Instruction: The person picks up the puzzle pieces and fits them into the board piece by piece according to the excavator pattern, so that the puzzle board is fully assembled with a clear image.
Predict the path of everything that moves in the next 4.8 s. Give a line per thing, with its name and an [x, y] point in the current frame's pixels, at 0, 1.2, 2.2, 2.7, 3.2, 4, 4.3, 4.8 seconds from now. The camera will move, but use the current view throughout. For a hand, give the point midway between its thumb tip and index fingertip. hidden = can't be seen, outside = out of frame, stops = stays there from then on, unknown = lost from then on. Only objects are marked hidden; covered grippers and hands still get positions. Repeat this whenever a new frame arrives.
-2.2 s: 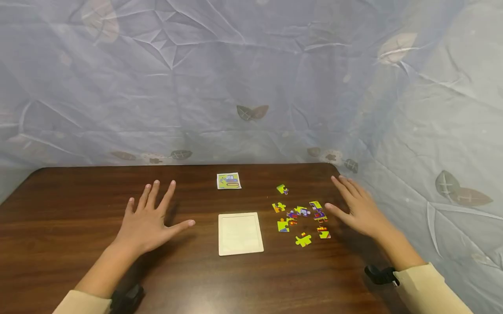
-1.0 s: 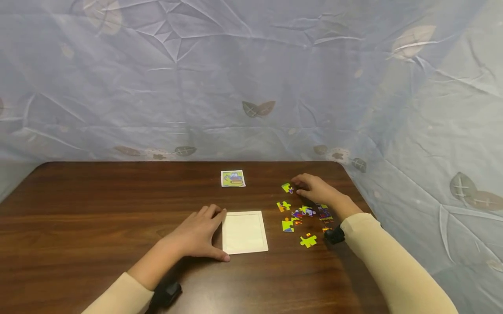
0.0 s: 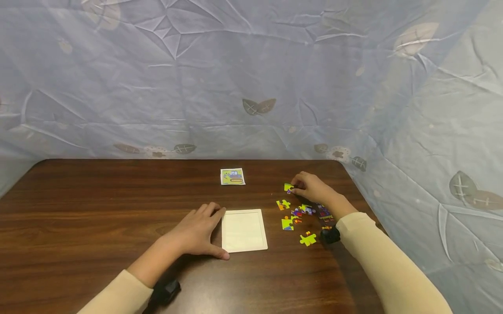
green corner puzzle piece with purple tab: [289, 188] [234, 221] stops
right hand: [291, 189] [238, 219] [234, 220] [234, 221] [234, 222] [280, 208] [305, 208] [307, 210]

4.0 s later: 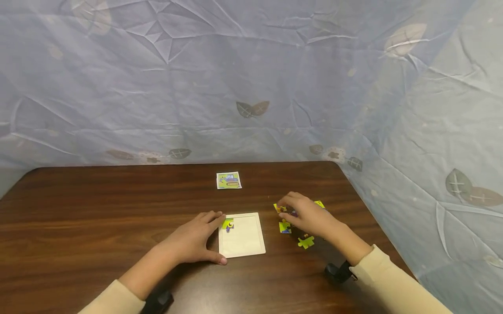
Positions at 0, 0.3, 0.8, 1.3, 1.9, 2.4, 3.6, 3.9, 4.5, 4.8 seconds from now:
green edge puzzle piece with cab window: [303, 210] [303, 210] [304, 211] [303, 207] [257, 222] [241, 224] stops
right hand: [277, 211] [302, 210] [305, 213] [305, 210] [262, 223] [245, 226] [240, 225] [240, 225] [243, 223] [264, 213]

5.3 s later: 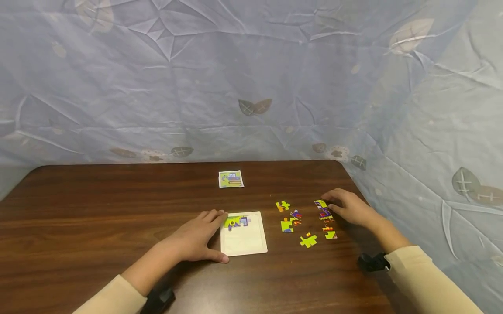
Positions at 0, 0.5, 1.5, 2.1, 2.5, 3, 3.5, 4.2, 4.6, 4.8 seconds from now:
green corner puzzle piece with cab rear: [321, 204] [321, 205] [317, 201] [270, 214] [258, 220] [253, 221] stops
right hand: [323, 202] [322, 203] [318, 202] [274, 216] [261, 219] [256, 222] [256, 222] [256, 222] [271, 212] [284, 205]

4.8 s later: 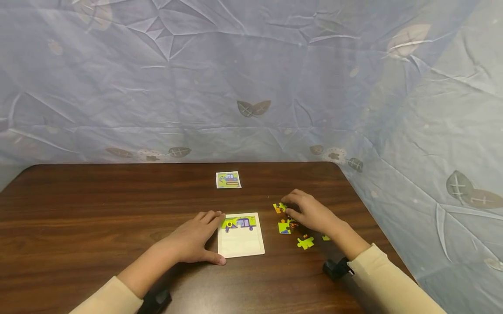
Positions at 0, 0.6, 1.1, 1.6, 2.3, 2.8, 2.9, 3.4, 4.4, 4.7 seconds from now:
green and orange puzzle piece: [279, 208] [279, 208] [278, 207] [273, 206] [231, 237] [228, 237] stops
right hand: [281, 207] [281, 208] [281, 209] [275, 210] [235, 238] [231, 238] stops

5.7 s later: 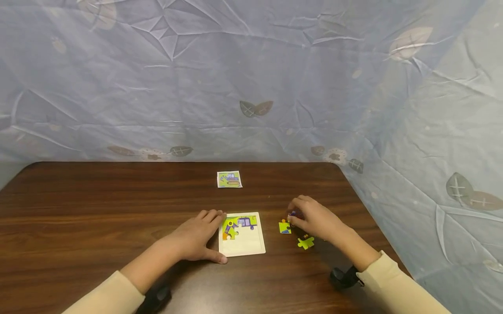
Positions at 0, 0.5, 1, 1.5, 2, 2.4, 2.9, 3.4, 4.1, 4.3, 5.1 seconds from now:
purple, red and green center puzzle piece: [292, 216] [294, 219] [294, 219] [280, 219] [251, 234] [242, 233] stops
right hand: [287, 216] [295, 221] [297, 220] [283, 220] [254, 234] [245, 234] [244, 234] [243, 234] [242, 235] [242, 235] [273, 221]

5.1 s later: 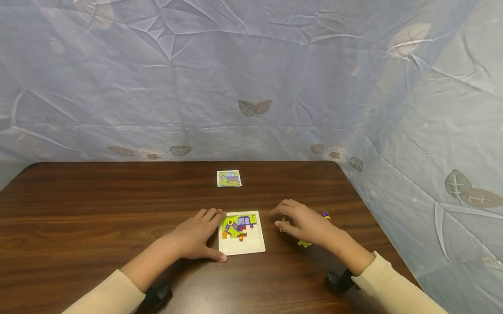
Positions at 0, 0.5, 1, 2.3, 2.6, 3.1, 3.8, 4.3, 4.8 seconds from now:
purple puzzle piece with excavator tracks: [325, 215] [325, 215] [323, 216] [272, 228] [255, 231] stops
right hand: [272, 219] [317, 213] [325, 217] [277, 229] [260, 232] [255, 232] [255, 235] [254, 235] [257, 232]

